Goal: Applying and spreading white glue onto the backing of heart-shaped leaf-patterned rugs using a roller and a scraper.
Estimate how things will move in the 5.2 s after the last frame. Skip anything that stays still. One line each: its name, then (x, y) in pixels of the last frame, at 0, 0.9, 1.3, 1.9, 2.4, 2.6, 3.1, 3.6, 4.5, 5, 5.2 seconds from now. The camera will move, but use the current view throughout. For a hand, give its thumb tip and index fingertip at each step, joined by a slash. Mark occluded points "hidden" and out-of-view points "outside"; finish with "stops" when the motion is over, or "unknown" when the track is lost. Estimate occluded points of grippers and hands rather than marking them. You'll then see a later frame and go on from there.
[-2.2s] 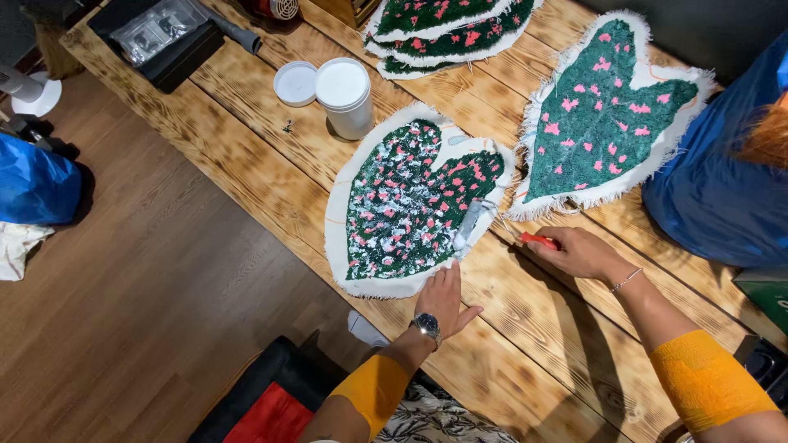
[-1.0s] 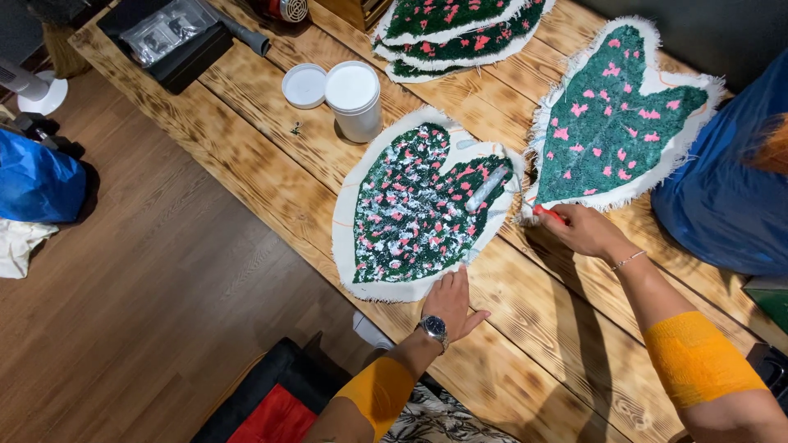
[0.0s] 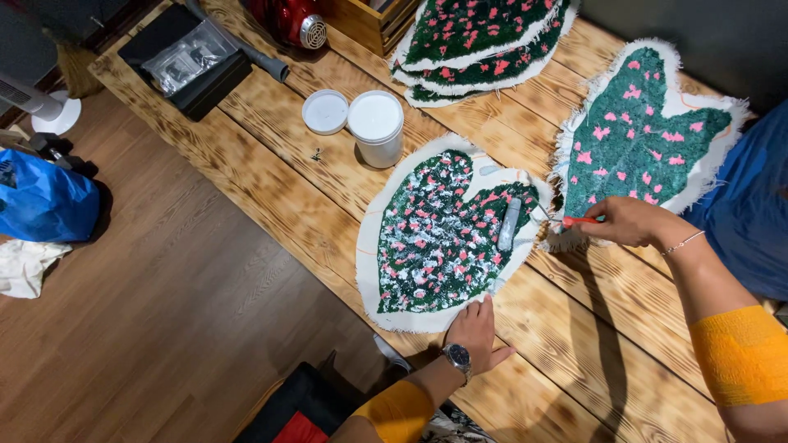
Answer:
small paint roller with red handle: (550, 218) (403, 126) (423, 112) (408, 131) (530, 193) (544, 213) (526, 210) (545, 203) (534, 203) (555, 204) (564, 213)
left hand: (511, 353)/(484, 298) (513, 362)/(481, 321) (513, 363)/(485, 312) (514, 363)/(487, 309) (506, 362)/(480, 309) stops
right hand: (576, 232)/(587, 228) (424, 144)/(433, 140) (435, 133)/(434, 152) (433, 136)/(414, 158) (557, 217)/(548, 234) (560, 237)/(569, 240) (534, 231)/(550, 235) (553, 229)/(569, 232) (547, 226)/(564, 226) (569, 226)/(583, 228) (578, 235)/(591, 235)

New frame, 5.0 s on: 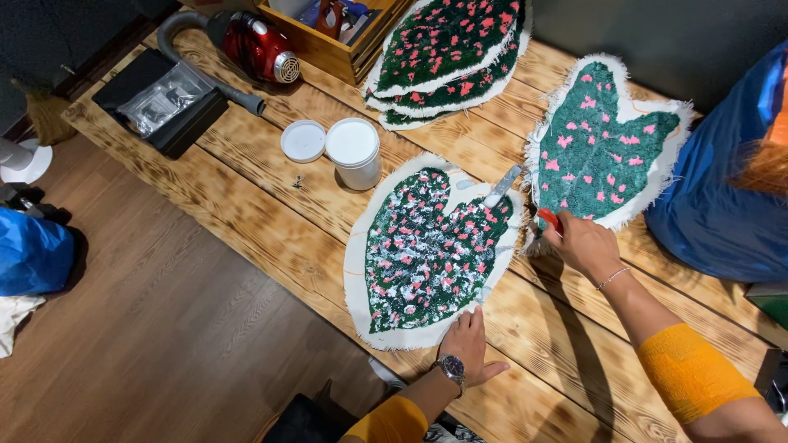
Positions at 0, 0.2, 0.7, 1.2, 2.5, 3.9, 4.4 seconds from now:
small paint roller with red handle: (532, 206) (541, 213) (546, 232) (532, 214) (553, 213) (546, 219) (540, 201)
right hand: (547, 225)/(560, 226) (557, 233)/(569, 232) (565, 254)/(575, 251) (549, 234)/(560, 230) (570, 234)/(582, 231) (566, 236)/(578, 234) (558, 217)/(572, 213)

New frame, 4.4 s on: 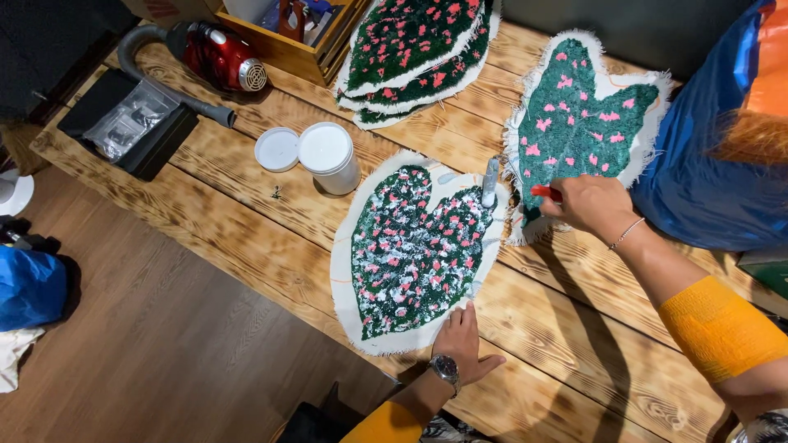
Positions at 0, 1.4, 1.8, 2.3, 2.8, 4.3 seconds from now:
small paint roller with red handle: (524, 188) (480, 175) (453, 180) (454, 196) (438, 192) (439, 191)
left hand: (504, 361)/(467, 304) (504, 356)/(466, 299) (464, 290)/(454, 275) (413, 139)/(409, 128) (414, 150)/(414, 156) (410, 153)/(411, 159)
right hand: (544, 204)/(558, 197) (491, 197)/(505, 197) (458, 200)/(471, 208) (451, 217)/(459, 228) (434, 211)/(440, 221) (434, 209)/(439, 218)

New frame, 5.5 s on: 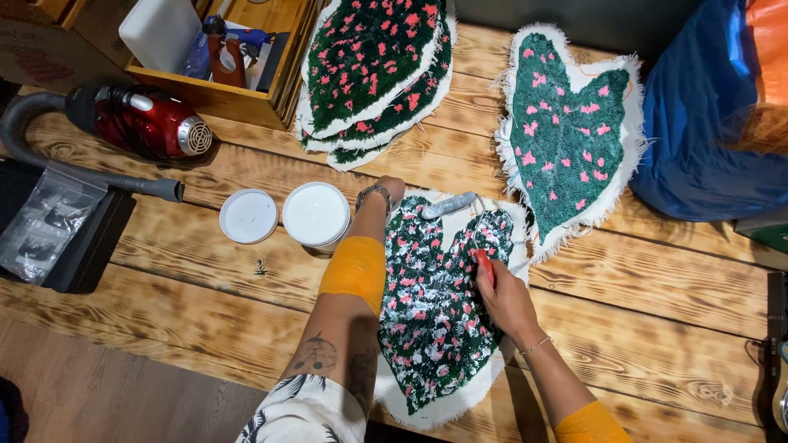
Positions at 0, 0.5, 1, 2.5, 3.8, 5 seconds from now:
small paint roller with red handle: (477, 242) (471, 249) (479, 292) (455, 323) (474, 368) (465, 394)
left hand: (397, 184)/(398, 192) (399, 183)/(400, 190) (417, 190)/(407, 186) (355, 295)/(357, 297) (377, 364)/(380, 361) (384, 387)/(388, 389)
right hand: (481, 269)/(486, 273) (478, 275)/(484, 274) (491, 318)/(498, 313) (472, 347)/(478, 342) (505, 392)/(505, 378) (499, 405)/(499, 388)

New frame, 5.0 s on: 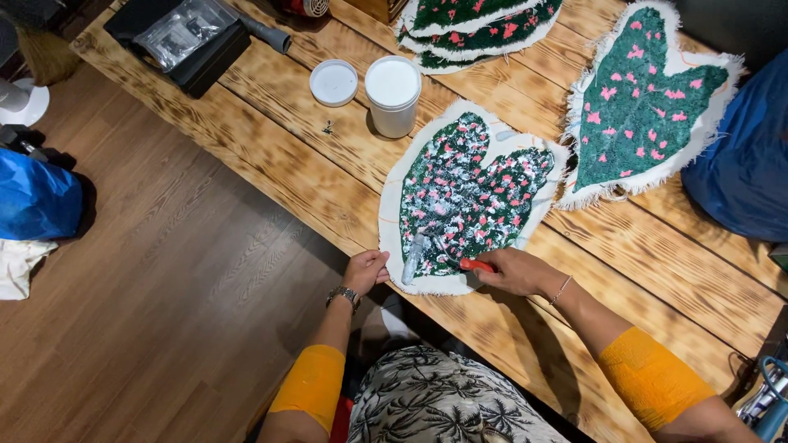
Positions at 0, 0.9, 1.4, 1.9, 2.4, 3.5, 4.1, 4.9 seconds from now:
small paint roller with red handle: (453, 261) (451, 280) (449, 287) (452, 286) (451, 269) (466, 283) (457, 282) (462, 264)
left hand: (387, 254)/(389, 259) (384, 256)/(387, 260) (384, 256)/(388, 260) (383, 257)/(387, 261) (383, 257)/(387, 261) (381, 264)/(387, 266) (415, 295)/(413, 293) (407, 294)/(406, 294)
right hand: (478, 275)/(483, 271) (469, 304)/(470, 295) (471, 311)/(473, 295) (470, 309)/(470, 300) (466, 291)/(469, 288) (482, 302)/(485, 296) (483, 300)/(483, 290) (495, 267)/(495, 260)

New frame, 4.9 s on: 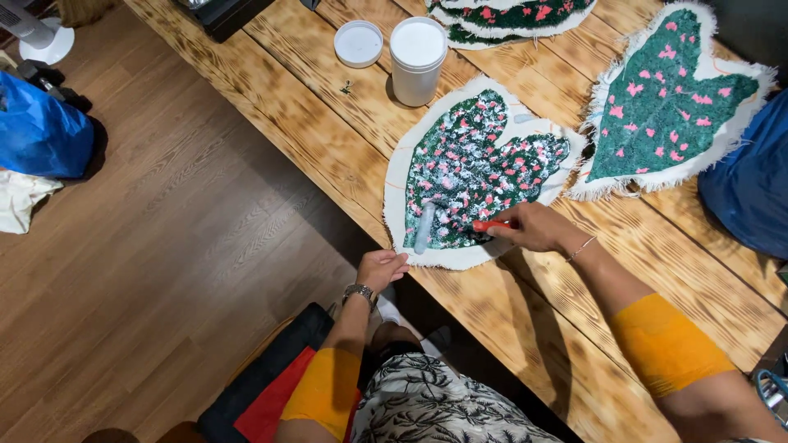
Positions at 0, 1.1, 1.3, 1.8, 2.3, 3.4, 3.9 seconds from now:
small paint roller with red handle: (464, 225) (512, 220) (464, 217) (442, 210) (432, 220) (416, 236) (419, 238)
left hand: (405, 256)/(404, 257) (401, 242)/(398, 249) (389, 215)/(385, 216) stops
right hand: (496, 229)/(497, 225) (543, 230)/(543, 213) (495, 237)/(491, 220) (451, 238)/(457, 230) (429, 247)/(424, 257) (415, 258)/(410, 272) (416, 260)/(412, 265)

